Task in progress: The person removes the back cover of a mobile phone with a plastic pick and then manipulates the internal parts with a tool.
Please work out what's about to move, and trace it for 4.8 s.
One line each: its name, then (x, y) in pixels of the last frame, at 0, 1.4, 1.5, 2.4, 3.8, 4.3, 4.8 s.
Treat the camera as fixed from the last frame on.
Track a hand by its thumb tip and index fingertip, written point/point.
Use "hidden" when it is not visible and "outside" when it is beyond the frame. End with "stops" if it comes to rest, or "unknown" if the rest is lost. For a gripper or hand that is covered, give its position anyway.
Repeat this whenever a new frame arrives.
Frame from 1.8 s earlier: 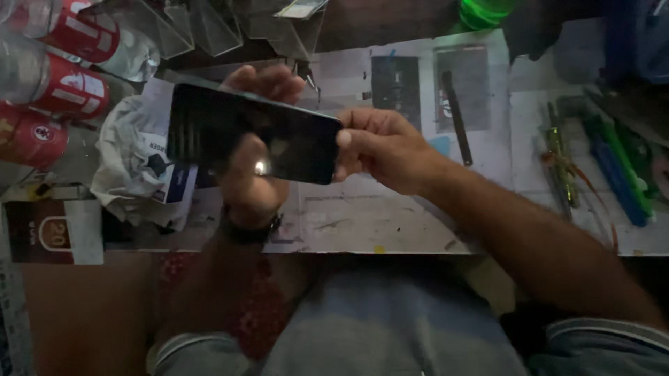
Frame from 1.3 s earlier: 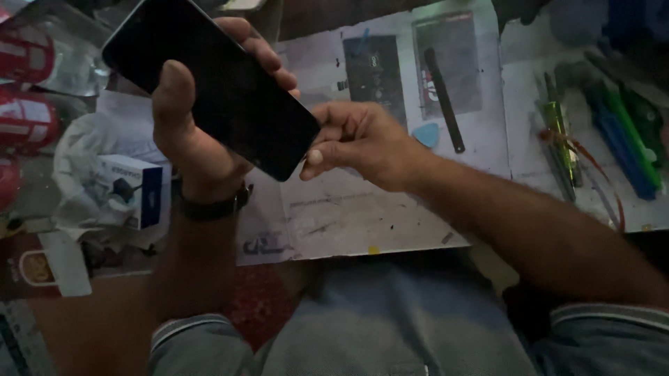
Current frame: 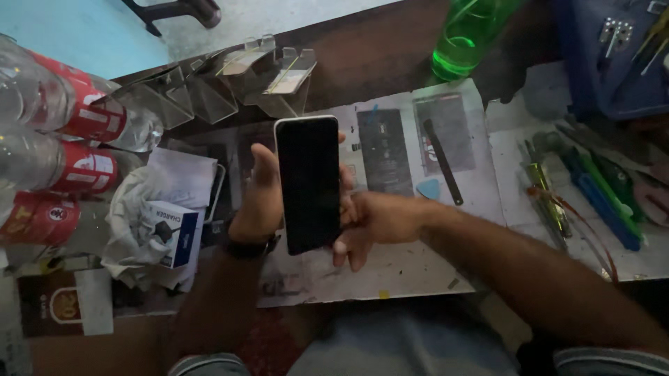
smartphone with pale back cover: (309, 184) (289, 166) (287, 167) (274, 167) (273, 166) (268, 168) (267, 167)
left hand: (247, 147)/(342, 139) (232, 142)/(311, 131) (229, 142)/(305, 132) (206, 167)/(293, 139) (219, 173)/(297, 145) (220, 179)/(292, 147) (214, 177)/(293, 150)
right hand: (340, 247)/(338, 249) (342, 238)/(333, 237) (339, 235)/(330, 233) (337, 225)/(326, 228) (335, 223)/(329, 223) (336, 217)/(329, 219) (341, 218)/(333, 222)

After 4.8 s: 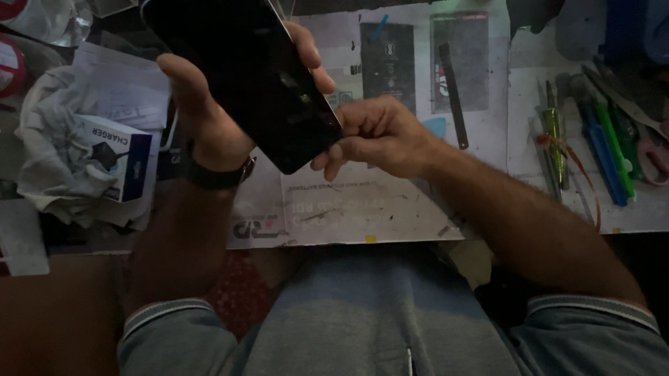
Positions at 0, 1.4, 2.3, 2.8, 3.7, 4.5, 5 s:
smartphone with pale back cover: (244, 69) (234, 72) (234, 62) (244, 58) (245, 59) (235, 57) (245, 52)
left hand: (164, 75)/(283, 45) (214, 71)/(271, 32) (219, 78)/outside (246, 84)/outside (251, 91)/outside (209, 90)/outside (206, 52)/outside
right hand: (337, 147)/(328, 152) (389, 95)/(390, 80) (404, 108)/(401, 83) (338, 139)/(342, 111) (342, 111)/(343, 110) (354, 103)/(334, 111) (355, 102)/(339, 108)

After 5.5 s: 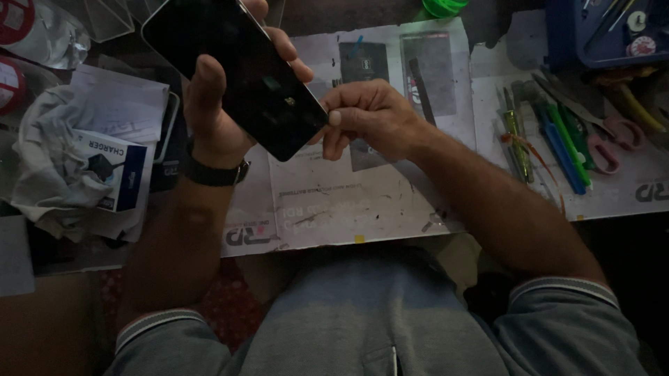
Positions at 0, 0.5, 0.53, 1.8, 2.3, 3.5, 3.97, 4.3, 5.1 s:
smartphone with pale back cover: (235, 69) (256, 74) (257, 74) (343, 104) (333, 95) (343, 124) (351, 128) (353, 124) (347, 122)
blue plastic pick: (401, 135) (401, 135) (401, 135) (356, 71) (362, 78) (352, 45) (355, 67) (361, 57) (362, 40)
left hand: (206, 71)/(258, 10) (249, 81)/(280, 45) (248, 81)/(281, 43) (361, 149)/(377, 78) (374, 132)/(275, 31) (338, 105)/(342, 56) (346, 108)/(352, 58) (347, 99)/(353, 55) (336, 113)/(361, 53)
right hand: (332, 115)/(319, 123) (424, 129)/(414, 97) (422, 133)/(412, 101) (352, 76)/(334, 69) (364, 92)/(354, 91) (366, 73)/(363, 60) (353, 81)/(353, 71) (369, 68)/(363, 50) (374, 56)/(377, 41)

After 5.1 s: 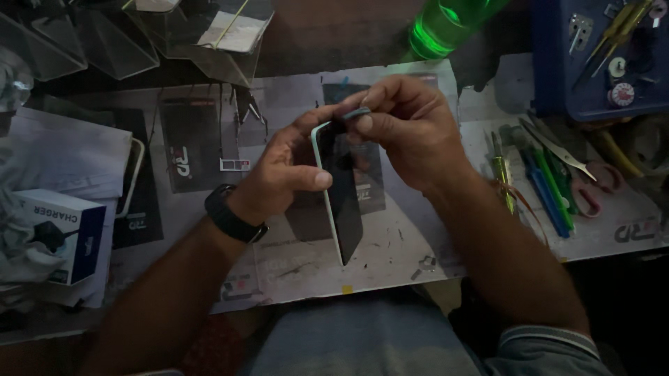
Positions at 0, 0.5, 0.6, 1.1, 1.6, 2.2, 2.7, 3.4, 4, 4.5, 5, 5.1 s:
smartphone with pale back cover: (338, 188) (349, 187) (350, 185) (350, 183) (340, 176) (345, 174) (342, 179) (326, 173) (326, 174) (324, 169) stops
blue plastic pick: (355, 113) (349, 118) (350, 117) (356, 136) hidden hidden hidden hidden hidden hidden hidden hidden
left hand: (326, 182)/(350, 110) (348, 172)/(346, 117) (348, 171)/(344, 117) (346, 169)/(338, 117) (330, 159)/(326, 112) (338, 159)/(320, 113) (340, 169)/(315, 116) (271, 152)/(314, 106) (269, 139)/(309, 110) (269, 137)/(306, 98) (265, 136)/(298, 106) (265, 136)/(296, 107)
right hand: (366, 119)/(370, 105) (354, 127)/(350, 116) (354, 129)/(350, 118) (361, 137)/(352, 116) (345, 217)/(353, 153) (345, 222)/(334, 152) (349, 211)/(330, 165) (321, 202)/(336, 148) (322, 201)/(336, 146) (316, 201)/(332, 107) (317, 203)/(320, 102) (317, 203)/(319, 100)

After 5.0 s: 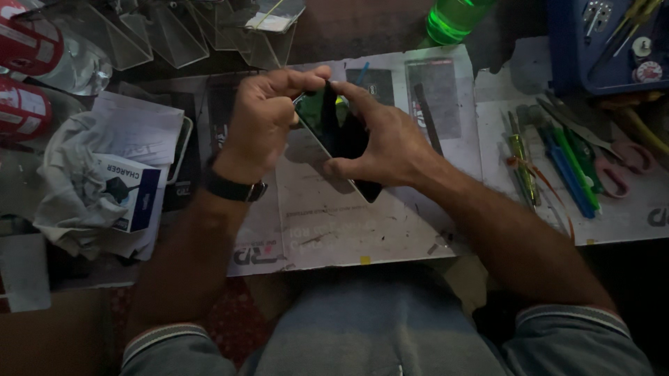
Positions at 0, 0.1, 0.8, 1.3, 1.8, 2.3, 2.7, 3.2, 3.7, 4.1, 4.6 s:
smartphone with pale back cover: (338, 140) (338, 141) (338, 140) (338, 138) (337, 135) (339, 134) (341, 131) (352, 137) (355, 147) stops
left hand: (289, 109)/(318, 82) (289, 109)/(316, 82) (287, 110)/(315, 84) (285, 114)/(313, 93) (286, 115)/(312, 93) (287, 116)/(310, 95) (291, 116)/(311, 85) (324, 115)/(321, 72) (327, 110)/(320, 84) (327, 103)/(316, 87) (322, 96)/(316, 79)
right hand: (332, 172)/(338, 82) (332, 171)/(338, 81) (338, 171)/(340, 80) (336, 170)/(339, 78) (336, 168)/(340, 77) (339, 168)/(343, 77) (347, 167)/(340, 70) (349, 169)/(333, 75) (354, 164)/(328, 96) (355, 158)/(324, 102) (358, 154)/(319, 111)

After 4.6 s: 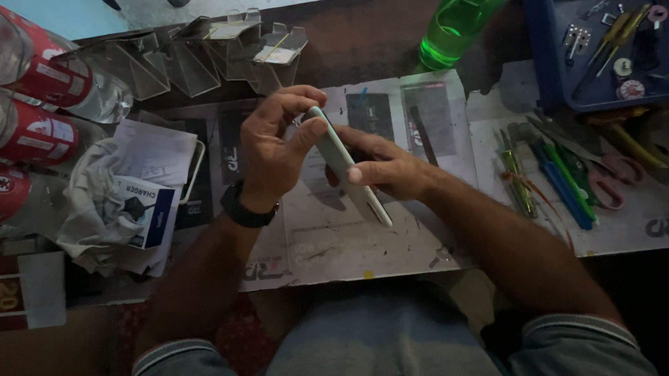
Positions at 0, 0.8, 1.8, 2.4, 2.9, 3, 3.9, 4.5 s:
smartphone with pale back cover: (350, 166) (351, 164) (341, 158) (347, 159) (348, 158) (347, 158) (337, 173) (345, 174)
flat dark metal pry tool: (424, 140) (424, 140) (424, 140) (424, 140) (424, 140) (424, 140) (397, 163) (399, 149)
left hand: (321, 122)/(316, 106) (322, 121)/(319, 107) (334, 144)/(332, 101) (344, 138)/(343, 114) (346, 139)/(347, 110) (348, 138)/(348, 109) (330, 166)/(336, 108) (337, 169)/(341, 114)
right hand: (355, 173)/(319, 135) (352, 171)/(318, 135) (343, 179)/(339, 113) (423, 199)/(414, 170) (414, 179)/(404, 162) (411, 161)/(407, 151) (431, 173)/(419, 149) (419, 162)/(420, 159)

